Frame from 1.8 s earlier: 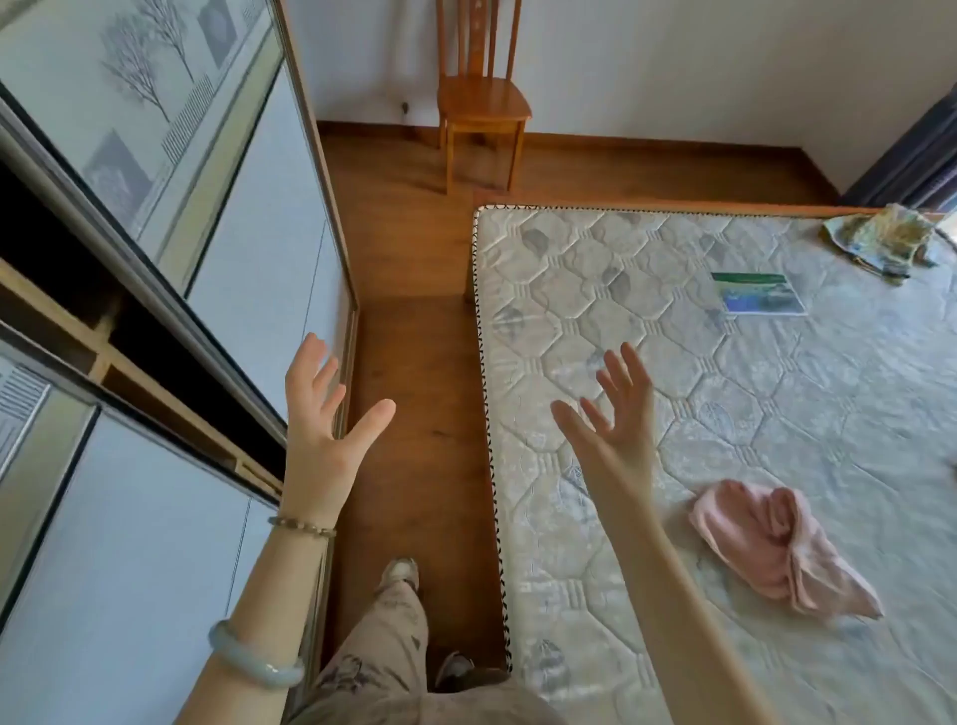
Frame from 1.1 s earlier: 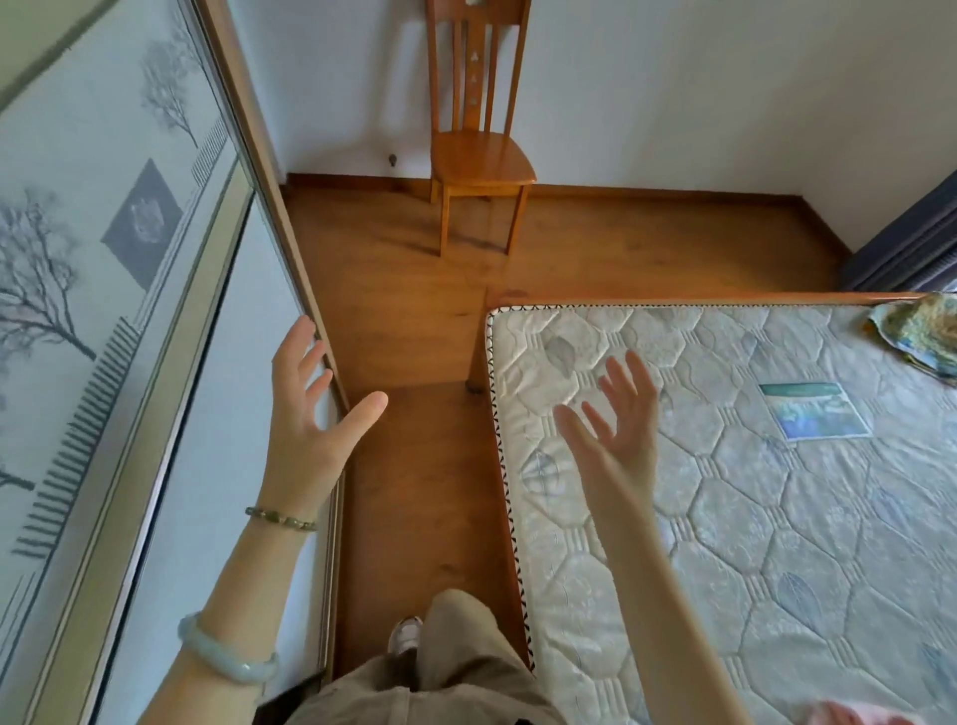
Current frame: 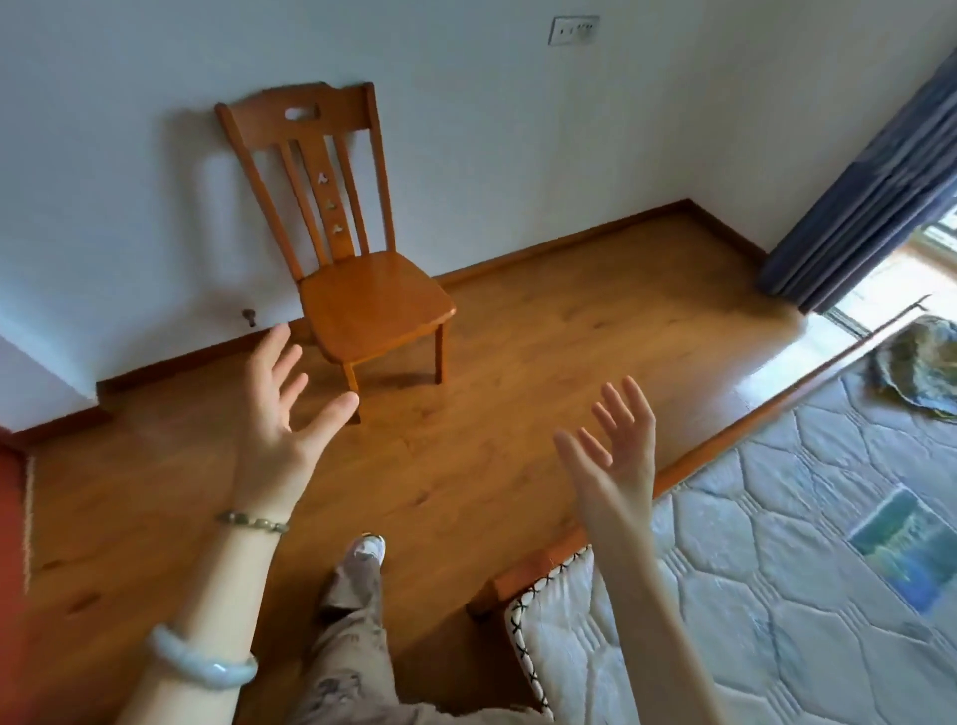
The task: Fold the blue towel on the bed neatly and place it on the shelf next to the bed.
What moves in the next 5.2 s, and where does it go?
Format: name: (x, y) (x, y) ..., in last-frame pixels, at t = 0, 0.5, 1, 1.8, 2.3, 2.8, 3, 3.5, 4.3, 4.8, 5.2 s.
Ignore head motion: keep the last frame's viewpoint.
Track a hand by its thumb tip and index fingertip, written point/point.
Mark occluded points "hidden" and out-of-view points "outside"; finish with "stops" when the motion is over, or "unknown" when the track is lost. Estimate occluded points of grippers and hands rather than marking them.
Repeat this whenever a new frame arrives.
blue and yellow patterned towel: (921, 363) (921, 363) (921, 363) (921, 363) (921, 363) (921, 363) (921, 363) (921, 363) (926, 363) (921, 370) outside
left hand: (356, 395)/(301, 320) (432, 212)/(429, 165) (610, 177)/(612, 141) (829, 133)/(834, 115) (932, 130)/(950, 119) outside outside outside outside outside outside
right hand: (551, 424)/(620, 369) (547, 270)/(615, 258) (697, 244)/(757, 241) (884, 194)/(938, 194) outside outside outside outside outside outside outside

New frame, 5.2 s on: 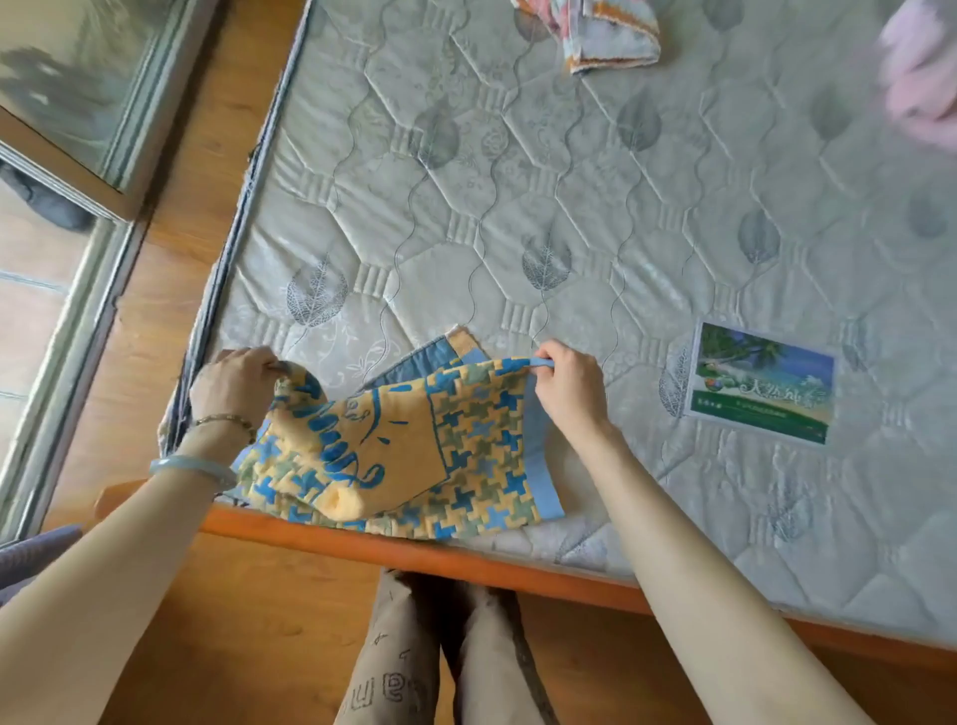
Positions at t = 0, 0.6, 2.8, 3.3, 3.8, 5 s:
blue and yellow patterned towel: (407, 444) (491, 299) (491, 420) (504, 384) (511, 371) (508, 373)
left hand: (275, 365)/(268, 370) (66, 151)/(83, 152) unknown
right hand: (551, 368)/(542, 368) (887, 324)/(862, 309) (661, 554)/(654, 542) (672, 394)/(668, 399) (669, 363)/(667, 373) (607, 390)/(629, 369)

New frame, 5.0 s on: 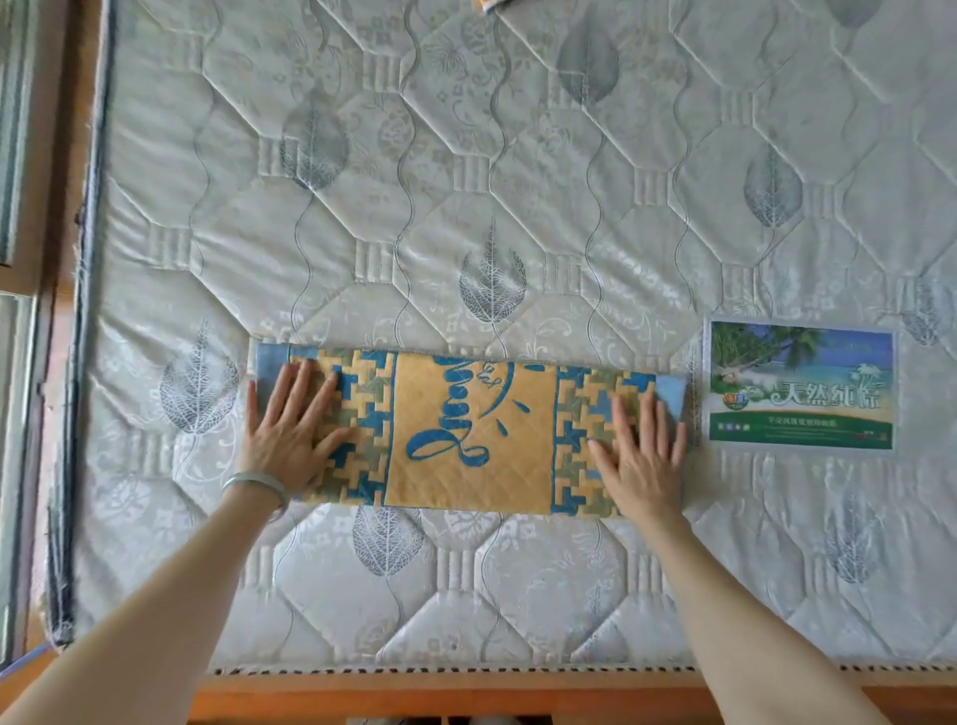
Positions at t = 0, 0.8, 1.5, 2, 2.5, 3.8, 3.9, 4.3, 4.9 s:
blue and yellow patterned towel: (470, 433) (470, 433) (477, 431) (491, 438) (500, 438) (545, 436) (544, 438) (544, 438) (535, 433)
left hand: (345, 429)/(327, 378) (328, 429)/(293, 378) (287, 423)/(267, 423) (313, 431)/(303, 422) (334, 437)/(326, 431) (483, 503)/(455, 396) (472, 498)/(449, 390) (432, 516)/(444, 389) (553, 499)/(546, 378)
right hand: (596, 438)/(622, 399) (600, 428)/(621, 397) (374, 473)/(376, 417) (405, 396)/(400, 355) (390, 517)/(369, 522) (483, 428)/(488, 381) (482, 427)/(490, 383) (476, 470)/(485, 419) (654, 449)/(684, 447)

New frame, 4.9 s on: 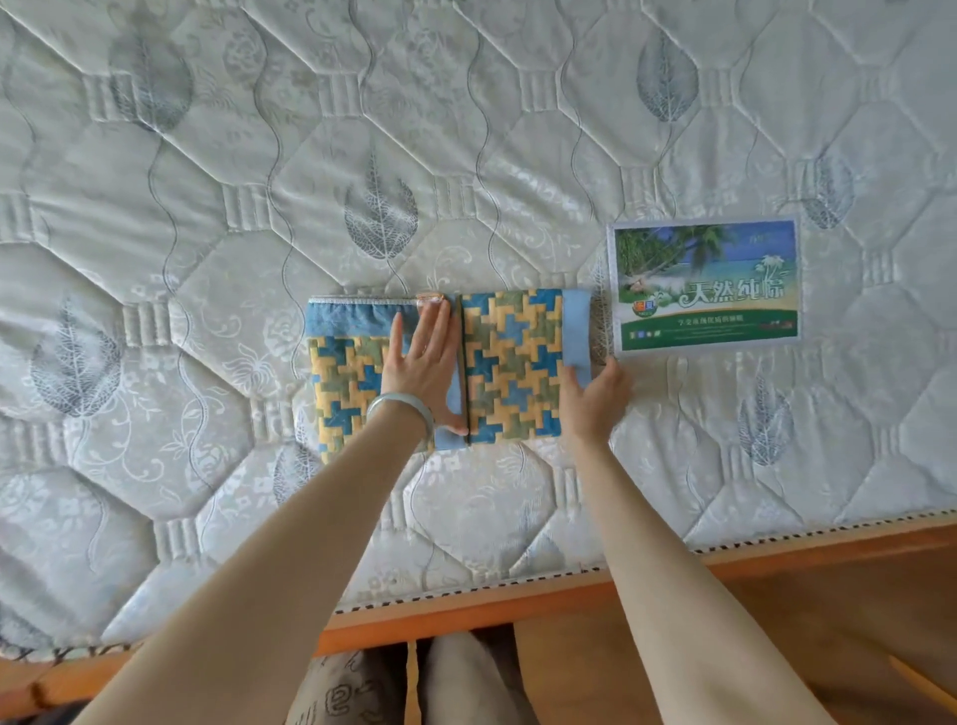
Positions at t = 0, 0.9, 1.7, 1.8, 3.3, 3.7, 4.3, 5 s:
blue and yellow patterned towel: (456, 369) (384, 368) (378, 376) (377, 375) (368, 383) outside hidden hidden
left hand: (472, 429)/(448, 309) (348, 329)/(376, 355) (333, 365)/(328, 307) (350, 381)/(364, 327) (354, 389)/(367, 360) unknown
right hand: (569, 366)/(600, 361) (398, 394)/(408, 376) (382, 427)/(378, 386) (410, 375)/(417, 331) (371, 402)/(378, 389) (237, 593)/(344, 440) unknown

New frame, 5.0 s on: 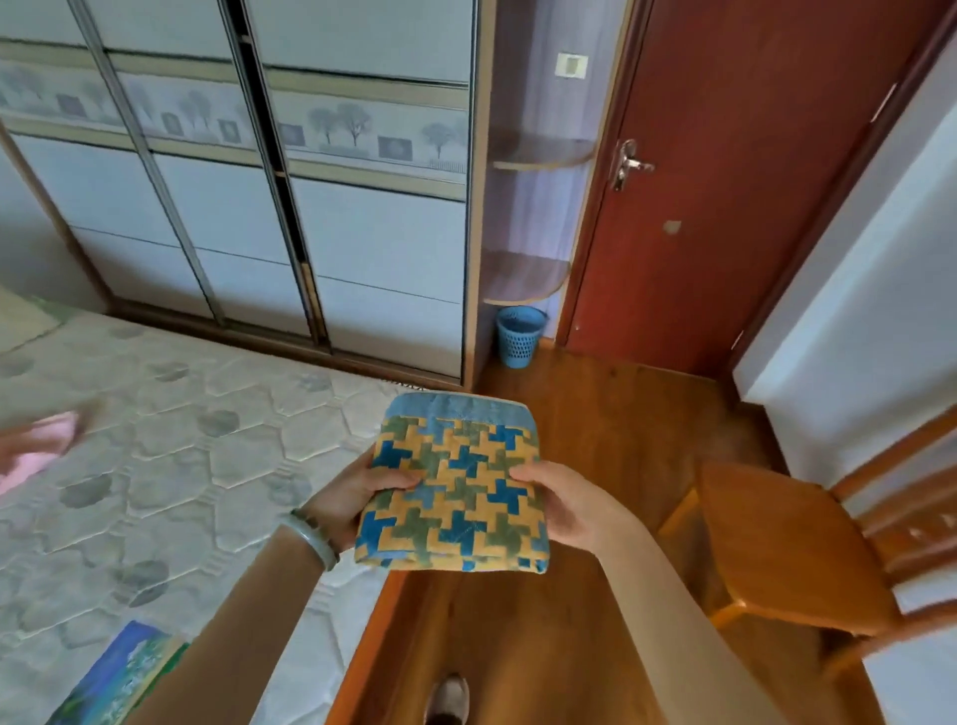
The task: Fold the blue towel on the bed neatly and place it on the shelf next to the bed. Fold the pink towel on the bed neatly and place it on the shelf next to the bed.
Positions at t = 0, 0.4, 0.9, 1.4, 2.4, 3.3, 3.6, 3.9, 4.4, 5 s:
blue and yellow patterned towel: (455, 484) (539, 303) (582, 229) (585, 171) (538, 137) (559, 115) (559, 115) hidden hidden hidden
left hand: (424, 483)/(434, 454) (517, 296)/(520, 292) (559, 220)/(560, 221) (568, 167)/(569, 168) (534, 142)/(521, 145) (503, 137)/(481, 113) (498, 164)/(473, 137) (476, 182)/(451, 153) (376, 188)/(346, 176) (252, 181)/(219, 174)
right hand: (504, 478)/(494, 469) (575, 302)/(568, 297) (605, 226)/(602, 222) (603, 172)/(601, 167) (538, 140)/(536, 123) (509, 131)/(489, 107) (492, 160)/(469, 124) (469, 180)/(447, 143) (375, 181)/(351, 152) (267, 170)/(241, 146)

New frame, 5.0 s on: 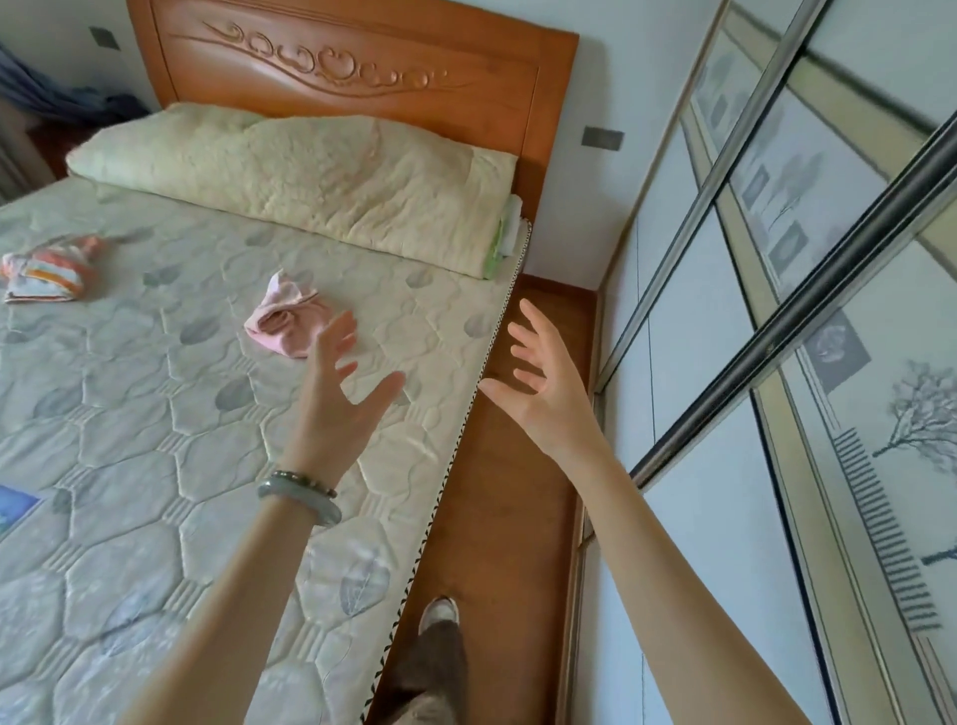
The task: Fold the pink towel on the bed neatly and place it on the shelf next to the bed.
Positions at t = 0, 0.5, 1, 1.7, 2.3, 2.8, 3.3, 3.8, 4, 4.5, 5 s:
pink towel: (287, 318) (287, 318) (287, 318) (287, 318) (292, 318) (292, 342) (302, 296) (279, 264) (268, 263) (296, 249) (288, 236)
left hand: (401, 374)/(356, 315) (420, 255)/(387, 218) (411, 229)/(384, 207) (332, 228)/(312, 232) (312, 270)/(305, 277) (313, 295)/(311, 294) (272, 225)/(271, 236) (223, 192)/(230, 166) (214, 202)/(221, 176) (232, 229)/(227, 225) (236, 219)/(227, 217)
right hand: (477, 384)/(520, 303) (461, 246)/(479, 195) (441, 204)/(434, 173) (357, 206)/(344, 193) (323, 255)/(312, 252) (334, 276)/(323, 275) (295, 254)/(283, 252) (330, 222)/(329, 219) (336, 211)/(329, 216) (331, 169)/(324, 173) (332, 167)/(325, 169)

